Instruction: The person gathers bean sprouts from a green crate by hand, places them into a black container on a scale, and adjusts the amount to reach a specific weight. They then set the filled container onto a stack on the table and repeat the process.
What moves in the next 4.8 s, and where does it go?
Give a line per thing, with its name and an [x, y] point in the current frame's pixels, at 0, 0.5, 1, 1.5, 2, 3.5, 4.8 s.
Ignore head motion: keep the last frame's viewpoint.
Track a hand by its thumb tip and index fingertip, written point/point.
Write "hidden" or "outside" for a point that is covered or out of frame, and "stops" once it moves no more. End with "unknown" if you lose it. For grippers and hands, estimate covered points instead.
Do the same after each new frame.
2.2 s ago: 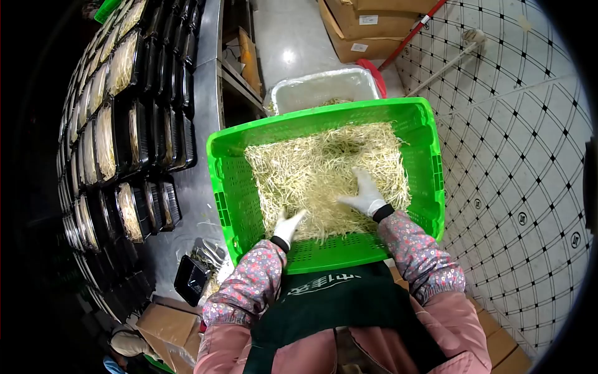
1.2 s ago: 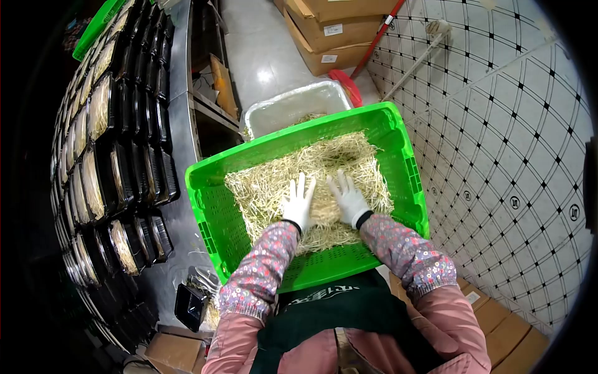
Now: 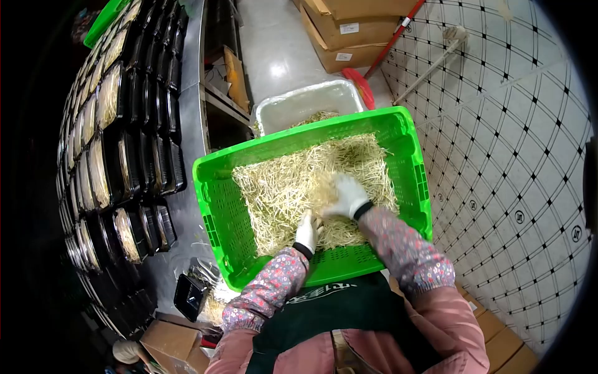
black plastic tray: [190, 296] [190, 296] [190, 296] [195, 290] outside outside [228, 372]
handful of bean sprouts: [324, 192] [329, 184] [332, 192] [331, 186] [205, 336] [229, 365] [229, 366]
left hand: [308, 210]/[309, 210] [289, 228]/[292, 218] [177, 316]/[177, 326] [190, 305]/[187, 302] outside outside outside
right hand: [324, 211]/[337, 175] [333, 195]/[337, 170] [337, 202]/[338, 183] [330, 214]/[333, 187] [215, 353]/[206, 349] [218, 370]/[216, 367] outside

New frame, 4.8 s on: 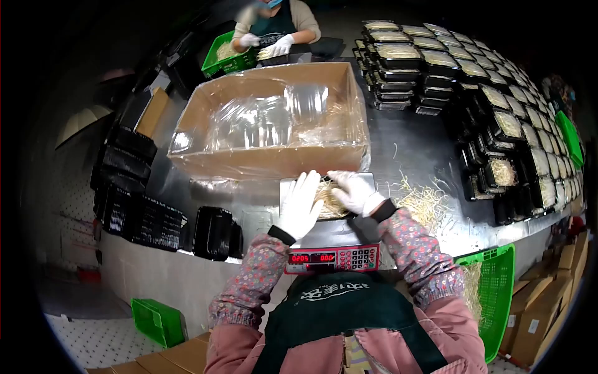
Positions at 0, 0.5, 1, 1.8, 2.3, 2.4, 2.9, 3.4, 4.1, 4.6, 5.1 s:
small bunch of bean sprouts: hidden hidden [425, 203] [329, 187] hidden hidden hidden hidden hidden hidden hidden
left hand: [319, 203]/[315, 177] [327, 195]/[326, 183] [331, 195]/[330, 183] [298, 190]/[293, 171] [296, 194]/[295, 176] [281, 191]/[280, 174] [306, 193]/[313, 180] [294, 199]/[290, 180] [329, 207]/[327, 180] [315, 200]/[318, 180] [257, 202]/[254, 187]
right hand: [331, 191]/[330, 176] [353, 203]/[357, 179] [414, 218]/[420, 207] [343, 195]/[340, 176] [365, 191]/[356, 167] [377, 184]/[369, 167] [355, 173]/[351, 166] [349, 182]/[349, 175] [326, 201]/[333, 182] [390, 189]/[391, 174] [416, 201]/[418, 200]

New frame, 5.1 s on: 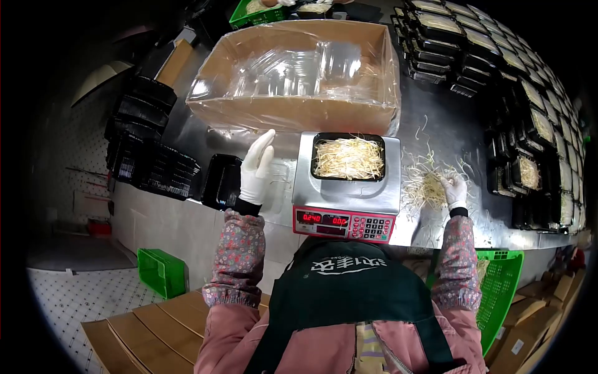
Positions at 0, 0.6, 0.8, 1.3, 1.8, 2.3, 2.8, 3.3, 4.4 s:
pinch of bean sprouts: [448, 175] [351, 142] hidden hidden hidden hidden hidden hidden hidden
left hand: [273, 150]/[272, 133] [309, 156]/[309, 142] [319, 159]/[316, 139] [331, 158]/[335, 143] [359, 169]/[359, 139] [344, 166]/[328, 121] [344, 159]/[351, 134] [351, 163]/[351, 136] [329, 143]/[332, 127]
right hand: [440, 179]/[442, 178] [369, 144]/[367, 134] [340, 162]/[341, 137] [380, 157]/[368, 132] [380, 161]/[381, 154] [378, 137]/[378, 133] [346, 153]/[358, 134] [343, 151]/[351, 144] [363, 98]/[364, 95]

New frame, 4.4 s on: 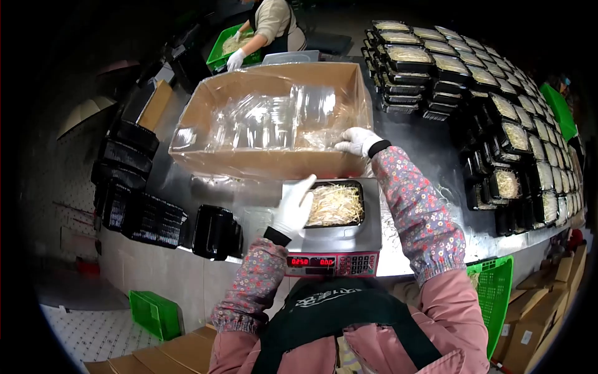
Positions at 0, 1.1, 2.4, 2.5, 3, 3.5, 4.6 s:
black plastic tray: [332, 204] [332, 204] [388, 224] [417, 222] [516, 177] stops
clear plastic lid: [327, 140] [329, 204] [390, 223] [419, 221] [518, 175] stops
black plastic tray: [214, 232] [214, 232] [214, 232] [214, 232] [214, 232] [221, 227] [444, 224]
handful of bean sprouts: [334, 205] [334, 205] [388, 224] [417, 222] [517, 176] stops
left hand: [309, 196]/[311, 179] [299, 195]/[296, 184] [351, 218]/[350, 211] [378, 212]/[377, 193] [311, 186]/[306, 170] [224, 231]/[220, 226] [461, 261]/[478, 248]
right hand: [338, 145]/[339, 141] [358, 186]/[359, 176] [414, 222]/[416, 213] [443, 218]/[441, 209] [518, 185]/[518, 192] [456, 227]/[458, 227] [458, 364]/[461, 363]

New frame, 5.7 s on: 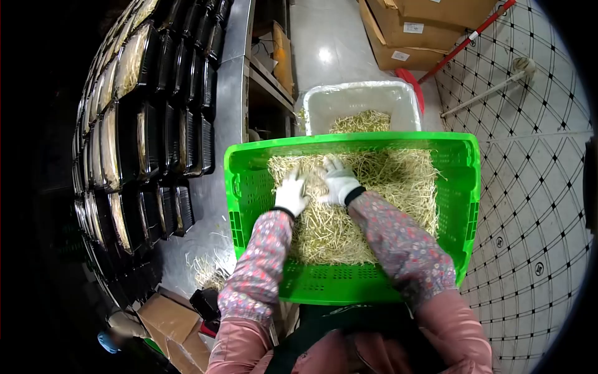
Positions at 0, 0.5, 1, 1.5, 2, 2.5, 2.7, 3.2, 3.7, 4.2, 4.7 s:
left hand: [308, 199]/[306, 177] [302, 210]/[301, 193] [307, 247]/[309, 233] [307, 261]/[313, 249] [324, 252]/[319, 225] [301, 251]/[297, 237] [310, 254]/[309, 238] [318, 247]/[313, 236] [316, 236]/[316, 211] [302, 233]/[299, 215] [309, 214]/[309, 175]
right hand: [320, 198]/[321, 179] [314, 215]/[315, 204] [326, 252]/[316, 243] [325, 258]/[316, 244] [330, 247]/[321, 227] [352, 245]/[354, 222] [332, 253]/[330, 236] [326, 250]/[319, 225] [345, 226]/[343, 216] [338, 199]/[338, 192] [332, 215]/[332, 184]

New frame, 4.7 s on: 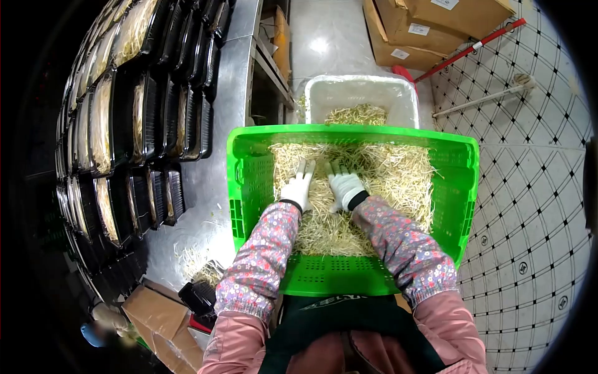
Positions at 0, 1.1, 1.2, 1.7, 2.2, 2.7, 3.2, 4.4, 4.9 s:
black plastic tray: [197, 297] [191, 303] [197, 299] [205, 279] [200, 287] [190, 335] [215, 366] [190, 279] [190, 279]
handful of bean sprouts: hidden [312, 181] [313, 181] [266, 214] [191, 309] [186, 342] [211, 368] [189, 280] [189, 280]
left hand: [308, 204]/[311, 165] [202, 305]/[193, 297] [195, 319]/[186, 314] [197, 302]/[192, 298] [196, 313]/[189, 307] [200, 357]/[193, 352] outside [195, 314]/[192, 309] [345, 246]/[343, 213]
right hand: [332, 205]/[333, 174] [321, 187]/[318, 171] [320, 189]/[319, 172] [266, 249]/[255, 221] [199, 316]/[179, 303] [188, 248]/[180, 224] [192, 304]/[182, 302] [346, 246]/[341, 233] [408, 190]/[417, 168]

